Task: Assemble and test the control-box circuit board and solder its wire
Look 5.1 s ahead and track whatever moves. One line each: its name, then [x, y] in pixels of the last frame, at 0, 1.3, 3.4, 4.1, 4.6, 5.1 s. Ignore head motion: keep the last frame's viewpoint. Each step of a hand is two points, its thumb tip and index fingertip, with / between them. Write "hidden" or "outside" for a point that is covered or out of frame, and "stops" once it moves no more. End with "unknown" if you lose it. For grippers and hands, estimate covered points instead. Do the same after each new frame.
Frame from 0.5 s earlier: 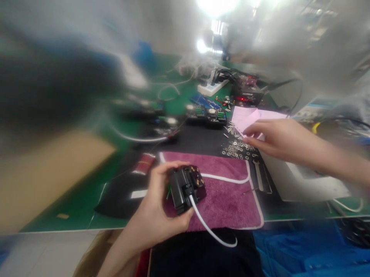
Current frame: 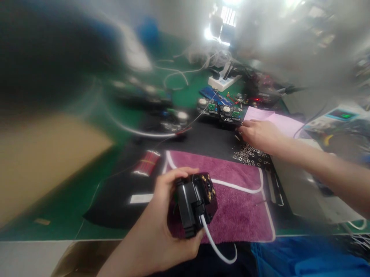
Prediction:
black control box with circuit board: [195, 202] hidden [234, 193] stops
white control-box lead cable: [215, 249] hidden [254, 242] stops
small black cylindrical knob: hidden hidden [127, 219] [203, 257] outside [252, 272]
right hand: [245, 134]/[245, 135] [314, 125]/[307, 123] [278, 249]/[260, 228] outside/[238, 244] outside/[253, 234] [262, 260]/[245, 253]

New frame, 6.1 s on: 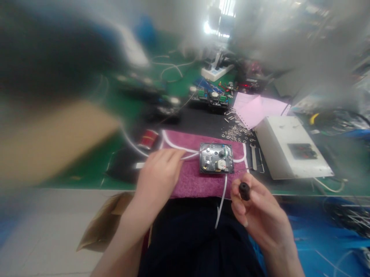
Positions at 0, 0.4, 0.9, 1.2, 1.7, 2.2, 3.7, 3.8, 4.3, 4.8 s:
black control box with circuit board: [216, 158] [216, 158] [218, 158] [227, 168] [223, 170] [223, 170] [224, 172] [224, 172] stops
white control-box lead cable: [223, 202] [223, 202] [223, 201] [237, 223] [234, 227] stops
loose white cable with stripped end: [142, 152] [130, 149] [135, 154] stops
small black cylindrical knob: [245, 191] [252, 182] [259, 184] [263, 177] [224, 163] [223, 163] [221, 161] [220, 162] [222, 158] [224, 163]
left hand: [181, 162]/[186, 154] [160, 165]/[163, 151] [215, 171]/[218, 138] [228, 180]/[217, 147] [229, 183]/[214, 152] [229, 184]/[215, 153] [229, 183]/[218, 156] [230, 184]/[218, 156] [228, 183]/[219, 156] [228, 188]/[223, 159]
right hand: [250, 194]/[248, 190] [258, 183]/[254, 173] [264, 176]/[259, 177] [271, 177]/[273, 179] [234, 168]/[230, 169] [234, 168]/[231, 168] [228, 165]/[222, 159] [226, 166]/[220, 161] [219, 166]/[230, 163] [221, 172]/[225, 161]

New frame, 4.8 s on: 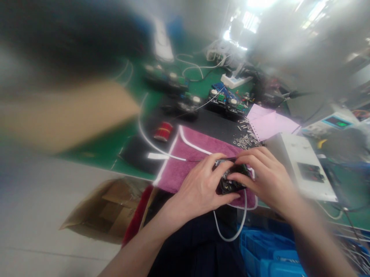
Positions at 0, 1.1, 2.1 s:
white control-box lead cable: [239, 232] [239, 235] [239, 241]
right hand: [232, 176]/[239, 166] [240, 169]/[239, 168] [240, 167]/[238, 168]

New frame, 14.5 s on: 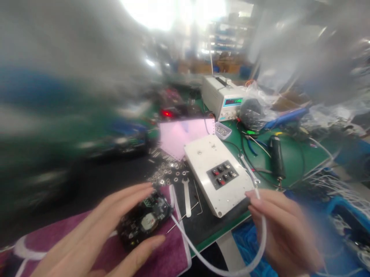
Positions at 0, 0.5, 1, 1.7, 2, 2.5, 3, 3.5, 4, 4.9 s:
white control-box lead cable: [237, 272] [254, 258] outside outside outside [249, 198] [247, 194] [248, 196] [251, 198] [249, 201]
right hand: [252, 206]/[252, 203] [244, 228]/[237, 229] [234, 204]/[233, 198] [229, 206]/[231, 202] [234, 202]/[229, 199] [236, 157]/[237, 154] [230, 158]/[230, 154] [231, 160]/[231, 157] [234, 161]/[234, 156] [230, 162]/[229, 158]

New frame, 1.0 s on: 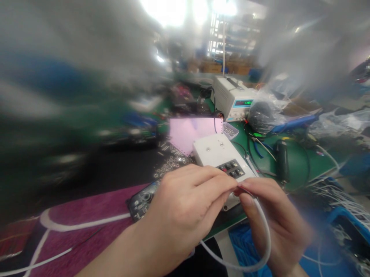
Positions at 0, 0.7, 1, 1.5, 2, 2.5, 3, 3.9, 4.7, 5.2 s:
white control-box lead cable: [254, 267] [253, 272] [256, 268] [254, 195] [252, 192] [253, 193] [256, 196] [253, 199] stops
left hand: [226, 189]/[238, 187] [222, 192]/[233, 190] [225, 193]/[236, 190] [235, 191]/[236, 184] [241, 189]/[246, 171] [240, 189]/[245, 170] [240, 189]/[246, 170] [237, 193]/[242, 172] [236, 196]/[241, 176] [236, 196]/[240, 176]
right hand: [242, 197]/[243, 190] [236, 200]/[240, 195] [241, 196]/[239, 192] [244, 156]/[245, 153] [238, 156]/[238, 153] [238, 159]/[238, 156] [241, 160]/[241, 156] [237, 161]/[236, 157] [236, 165]/[235, 162] [237, 163]/[239, 160]

